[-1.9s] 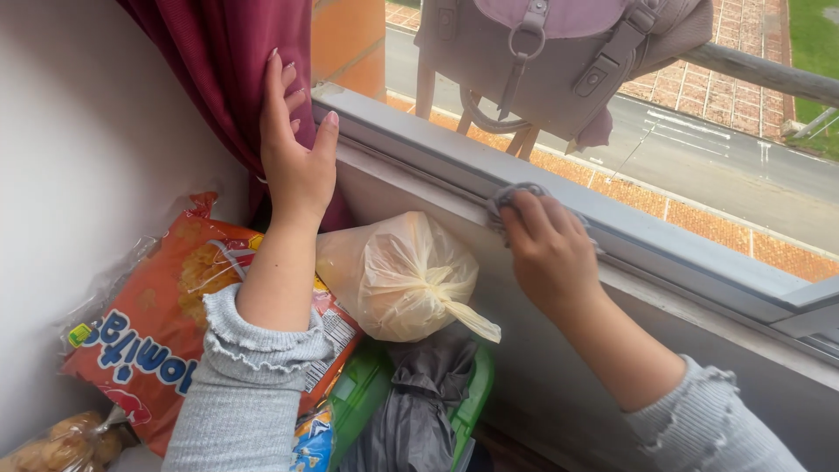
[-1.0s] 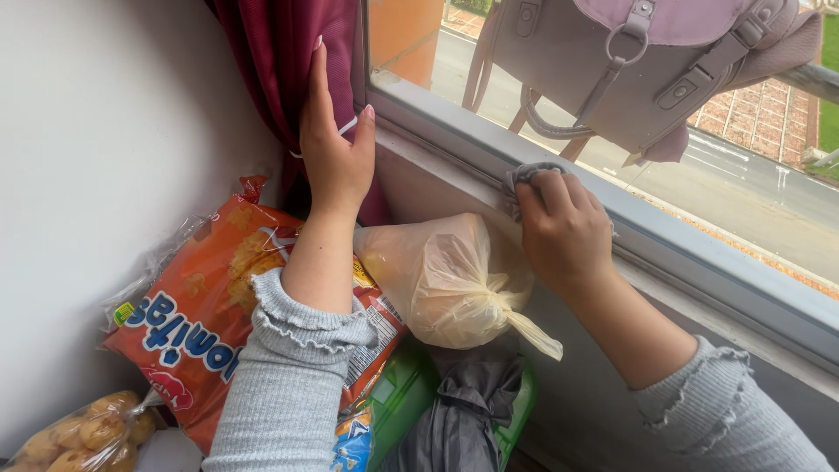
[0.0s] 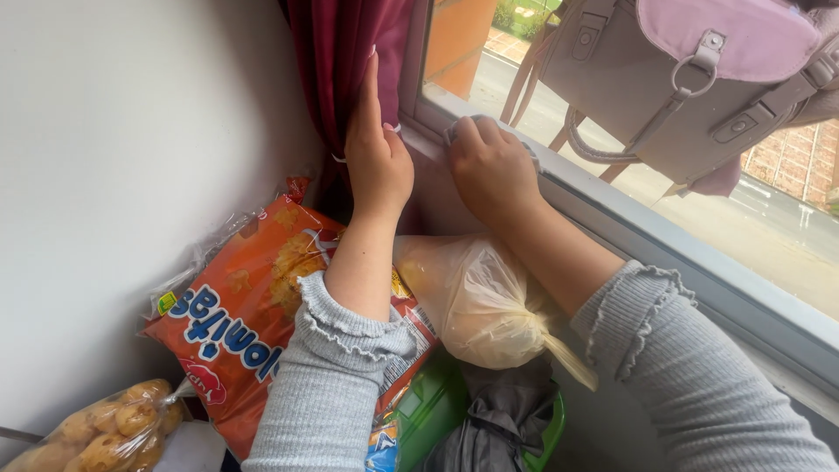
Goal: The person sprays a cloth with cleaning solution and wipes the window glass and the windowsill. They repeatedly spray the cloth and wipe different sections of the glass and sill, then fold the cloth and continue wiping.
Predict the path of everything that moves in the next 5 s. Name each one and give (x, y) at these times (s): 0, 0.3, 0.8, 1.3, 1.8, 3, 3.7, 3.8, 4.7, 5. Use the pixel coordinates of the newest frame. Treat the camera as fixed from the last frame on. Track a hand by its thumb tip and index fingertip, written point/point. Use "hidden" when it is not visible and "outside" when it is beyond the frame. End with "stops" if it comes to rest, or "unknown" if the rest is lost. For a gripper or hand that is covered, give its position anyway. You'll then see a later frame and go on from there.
gray cleaning cloth: (475, 126) (468, 115) (444, 97) (471, 125) (458, 109) (425, 112) (474, 128) (482, 138) (691, 274) (802, 339)
burgundy curtain: (343, 63) (347, 62) (342, 63) (342, 71) (346, 61) (342, 50) (346, 64) (346, 66) (351, 98) (385, 102)
left hand: (380, 139)/(373, 57) (380, 141)/(370, 58) (379, 137)/(373, 58) (378, 133)/(369, 60) (373, 139)/(370, 58) (372, 138)/(368, 60) (377, 141)/(372, 62) (376, 143)/(372, 64) (397, 151)/(412, 77) (466, 171)/(462, 115)
right hand: (481, 147)/(470, 167) (404, 113)/(416, 134) (420, 112)/(420, 130) (465, 144)/(456, 158) (413, 122)/(413, 135) (445, 124)/(439, 139) (466, 151)/(455, 161) (485, 163)/(475, 170) (706, 281)/(690, 293) outside/(810, 365)

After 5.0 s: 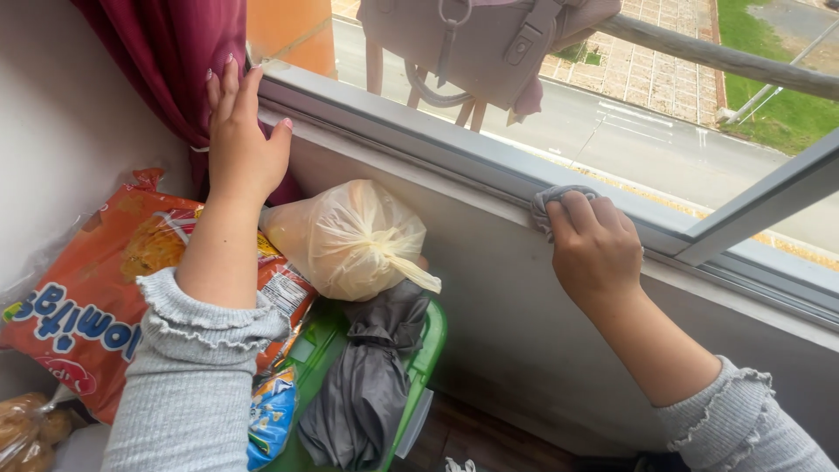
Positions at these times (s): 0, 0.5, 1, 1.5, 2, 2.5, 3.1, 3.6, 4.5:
gray cleaning cloth: (554, 203) (671, 245) (752, 337) (715, 372) (673, 386) (677, 379) (740, 375) (722, 260) (715, 266)
burgundy curtain: (170, 66) (194, 98) stops
left hand: (281, 122)/(259, 69) (461, 151)/(446, 103) (697, 315)/(673, 276) (736, 373)/(714, 349) (691, 355)/(671, 352) (664, 348)/(637, 341) (696, 371)/(680, 340) (709, 368)/(701, 339) (671, 295)/(664, 269)
right hand: (577, 206)/(563, 222) (701, 252)/(675, 251) (772, 328)/(752, 299) (734, 342)/(699, 306) (747, 337)/(716, 360) (720, 367)/(708, 365) (776, 380)/(785, 325) (709, 273)/(720, 261) (721, 275)/(717, 268)

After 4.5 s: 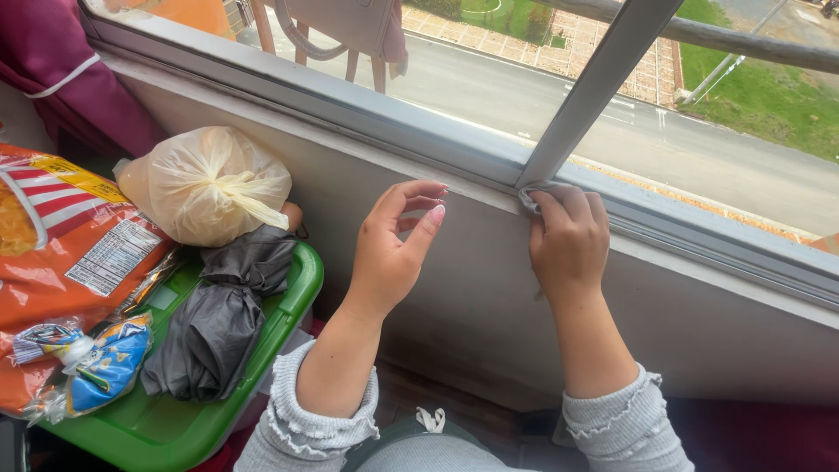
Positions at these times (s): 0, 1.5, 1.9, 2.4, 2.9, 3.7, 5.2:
gray cleaning cloth: (536, 197) (484, 170) (384, 139) (350, 117) (383, 128) (375, 124) (275, 96)
left hand: (438, 209)/(441, 187) (208, 49)/(213, 28) (187, 33)/(198, 23) (150, 22)/(163, 19) (136, 42)/(147, 38) (152, 52)/(163, 48) (131, 52)/(138, 46)
right hand: (542, 205)/(537, 198) (479, 174)/(470, 185) (366, 146)/(359, 150) (323, 126)/(317, 132) (389, 144)/(368, 143) (374, 135)/(353, 134) (225, 91)/(228, 104)

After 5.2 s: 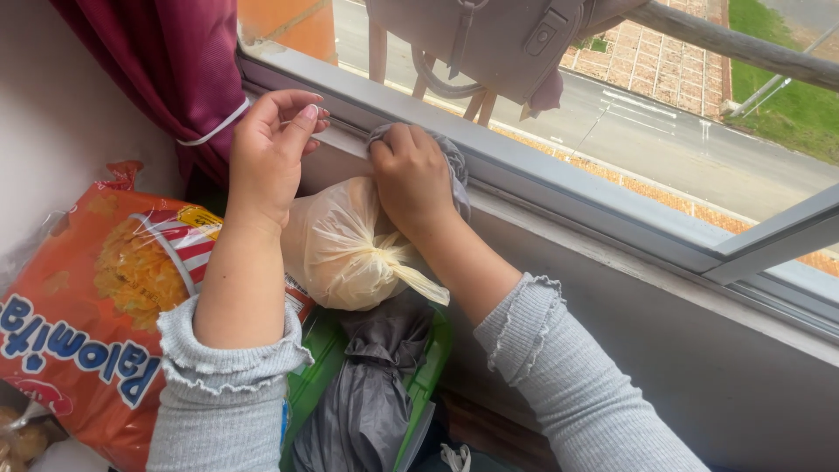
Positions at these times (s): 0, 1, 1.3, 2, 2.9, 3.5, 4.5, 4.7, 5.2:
gray cleaning cloth: (439, 151) (375, 118) (437, 160) (434, 164) (402, 148) (309, 87) (391, 131) (431, 153) (531, 251)
burgundy curtain: (177, 72) (136, 34) (139, 35) (152, 39) (165, 45) (168, 24) (162, 38) (159, 40) (193, 83)
left hand: (311, 107)/(317, 98) (225, 80)/(204, 38) (232, 85)/(210, 45) (244, 96)/(220, 53) (232, 92)/(213, 53) (199, 107)/(200, 44) (205, 109)/(198, 43) (205, 108)/(202, 47) (289, 135)/(298, 93)
right hand: (384, 143)/(384, 156) (348, 143)/(337, 137) (443, 176)/(417, 172) (448, 176)/(422, 172) (408, 162)/(386, 159) (256, 89)/(261, 105) (413, 168)/(402, 162) (460, 181)/(441, 180) (557, 208)/(553, 192)

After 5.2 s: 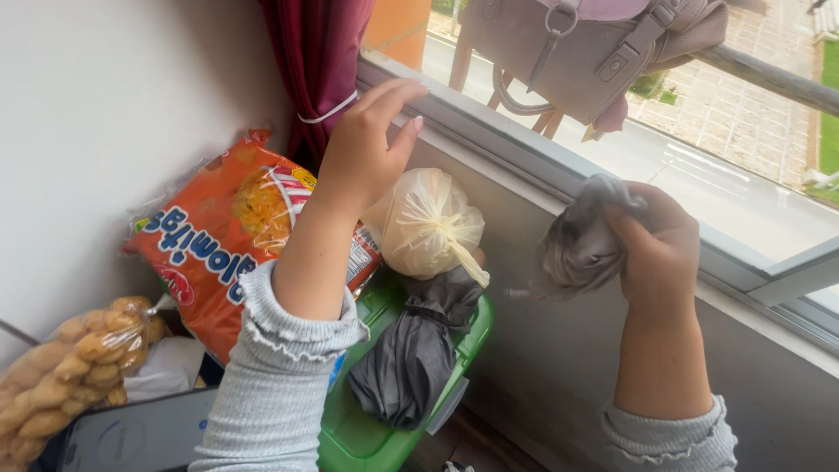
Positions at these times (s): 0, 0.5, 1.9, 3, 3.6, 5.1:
gray cleaning cloth: (583, 239) (613, 370) outside outside outside outside
left hand: (415, 119)/(426, 91) (632, 349)/(605, 301) outside outside outside outside
right hand: (610, 204)/(608, 192) (624, 304)/(611, 267) outside outside outside outside

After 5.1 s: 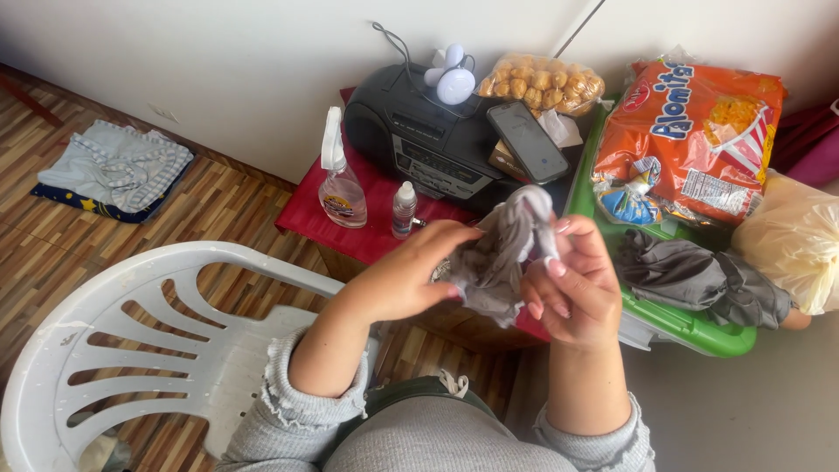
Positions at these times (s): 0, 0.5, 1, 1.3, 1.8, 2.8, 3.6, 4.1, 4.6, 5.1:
gray cleaning cloth: (501, 256) (483, 281) (445, 220) (448, 230) (458, 253) (432, 248) (436, 258) (447, 241) (454, 240) (432, 262)
left hand: (452, 288)/(480, 233) (470, 252)/(475, 233) (379, 163)/(402, 158) (431, 178)/(457, 175) (397, 178)/(404, 165) (383, 194)/(405, 205) (446, 232)/(448, 196) (401, 220)/(401, 198) (423, 228)/(434, 224) (437, 245)/(429, 233)
right hand: (552, 265)/(565, 226) (568, 239)/(580, 212) (539, 230)/(539, 221) (497, 238)/(481, 217) (523, 261)/(504, 261) (489, 234)/(500, 207) (472, 244)/(461, 230) (507, 217)/(485, 208) (484, 228)/(489, 194) (483, 231)/(480, 203)

